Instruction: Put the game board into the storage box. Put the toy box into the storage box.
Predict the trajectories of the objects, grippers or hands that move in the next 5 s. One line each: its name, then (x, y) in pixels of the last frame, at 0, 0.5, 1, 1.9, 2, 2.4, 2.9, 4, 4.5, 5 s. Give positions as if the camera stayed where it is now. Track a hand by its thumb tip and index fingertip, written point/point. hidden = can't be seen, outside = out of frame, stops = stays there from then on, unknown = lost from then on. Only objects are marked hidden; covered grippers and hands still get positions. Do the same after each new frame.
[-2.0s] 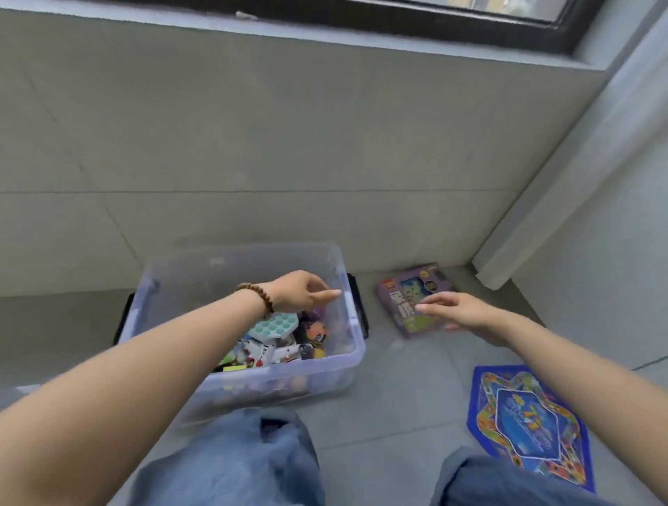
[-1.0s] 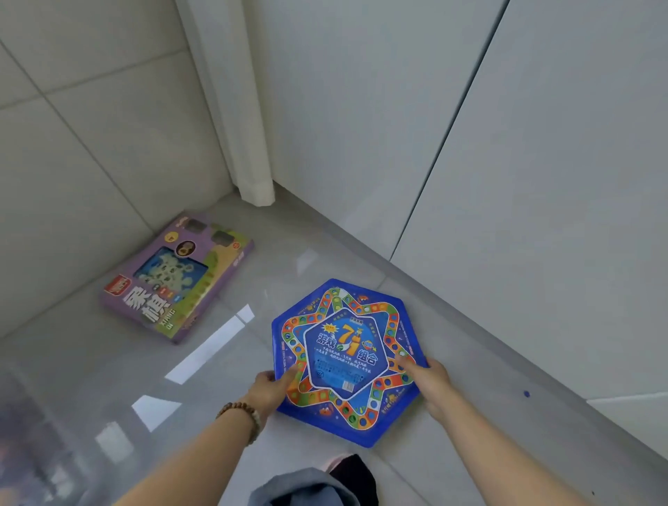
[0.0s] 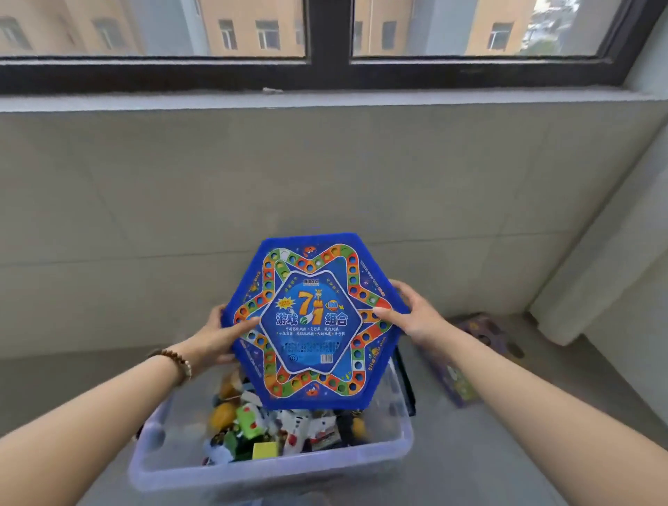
blue hexagonal game board: (313, 321) (279, 388) (284, 388) hidden hidden hidden hidden hidden (591, 457) (591, 457)
purple chess toy box: (478, 355) (478, 355) (478, 355) (478, 355) (478, 355) (478, 355) (478, 355) (478, 387) (466, 311) (294, 342)
left hand: (260, 319)/(241, 308) (232, 390)/(219, 387) (260, 371)/(233, 348) outside outside outside (520, 405)/(492, 369) (458, 368)/(449, 359) (424, 300)/(405, 287) (244, 353)/(226, 340)
right hand: (373, 312)/(378, 287) (321, 369)/(328, 356) (333, 360)/(350, 345) outside outside outside (604, 470)/(606, 446) (519, 383)/(535, 389) (557, 307)/(563, 309) (347, 358)/(361, 333)

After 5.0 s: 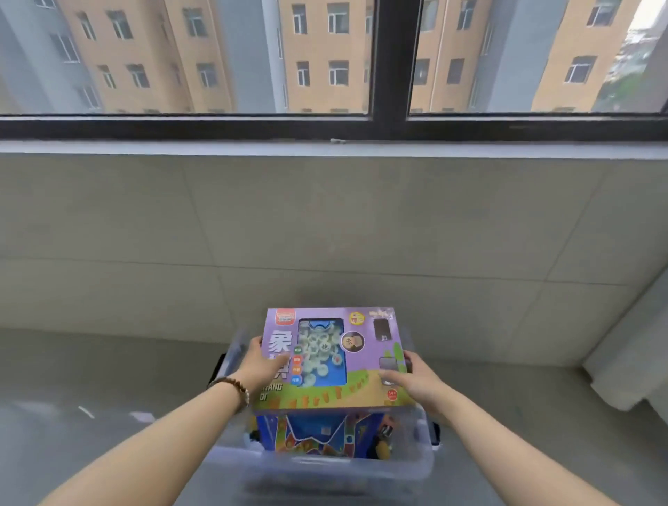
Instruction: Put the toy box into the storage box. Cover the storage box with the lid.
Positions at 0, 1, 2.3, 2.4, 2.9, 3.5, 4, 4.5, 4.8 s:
purple chess toy box: (331, 357) outside stops
clear plastic storage box: (322, 423) (325, 399) outside outside outside stops
clear lid with black handle: (324, 410) (324, 410) (324, 410) (324, 410) (324, 410) (338, 444) (327, 408) (345, 343) (473, 389)
left hand: (289, 357)/(275, 344) (273, 374)/(235, 387) outside/(508, 505) outside/(493, 499) (401, 461)/(378, 404) (274, 475)/(237, 439) (259, 405)/(227, 393) (215, 273)/(212, 291) (384, 308)/(355, 263)
right hand: (376, 376)/(392, 357) (392, 388)/(435, 378) outside outside (542, 492)/(568, 455) (371, 467)/(408, 460) (374, 426)/(402, 418) (432, 345)/(450, 340) outside

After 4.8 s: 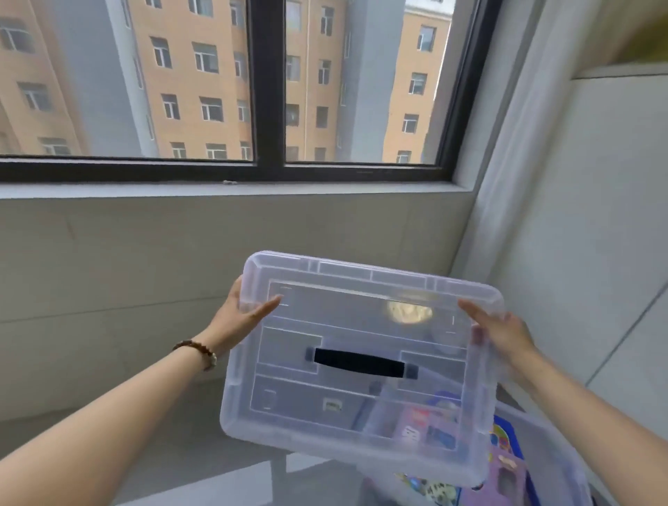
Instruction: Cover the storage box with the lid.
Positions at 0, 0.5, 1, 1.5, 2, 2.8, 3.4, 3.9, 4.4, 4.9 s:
clear plastic storage box: (480, 459) (480, 459) (480, 459) (480, 459) (480, 459) (480, 463) (441, 377) (424, 333) (426, 329) (430, 329)
clear lid with black handle: (360, 365) (470, 419) (472, 455) (463, 457) (462, 459) (466, 459) (432, 378) (416, 341) (420, 339) (424, 336)
left hand: (282, 296)/(257, 273) (390, 336)/(376, 340) (398, 393)/(388, 375) (396, 391)/(386, 378) (393, 395)/(367, 382) (389, 401)/(376, 395) (369, 347)/(343, 371) (373, 322)/(351, 353) (372, 336)/(361, 349) (382, 331)/(370, 341)
right hand: (459, 302)/(470, 323) (587, 429)/(598, 426) (582, 486)/outside (574, 486)/(576, 498) (572, 486)/(585, 500) (572, 489)/(578, 497) (499, 355)/(504, 369) (462, 305)/(466, 314) (445, 339)/(444, 324) (448, 344)/(446, 333)

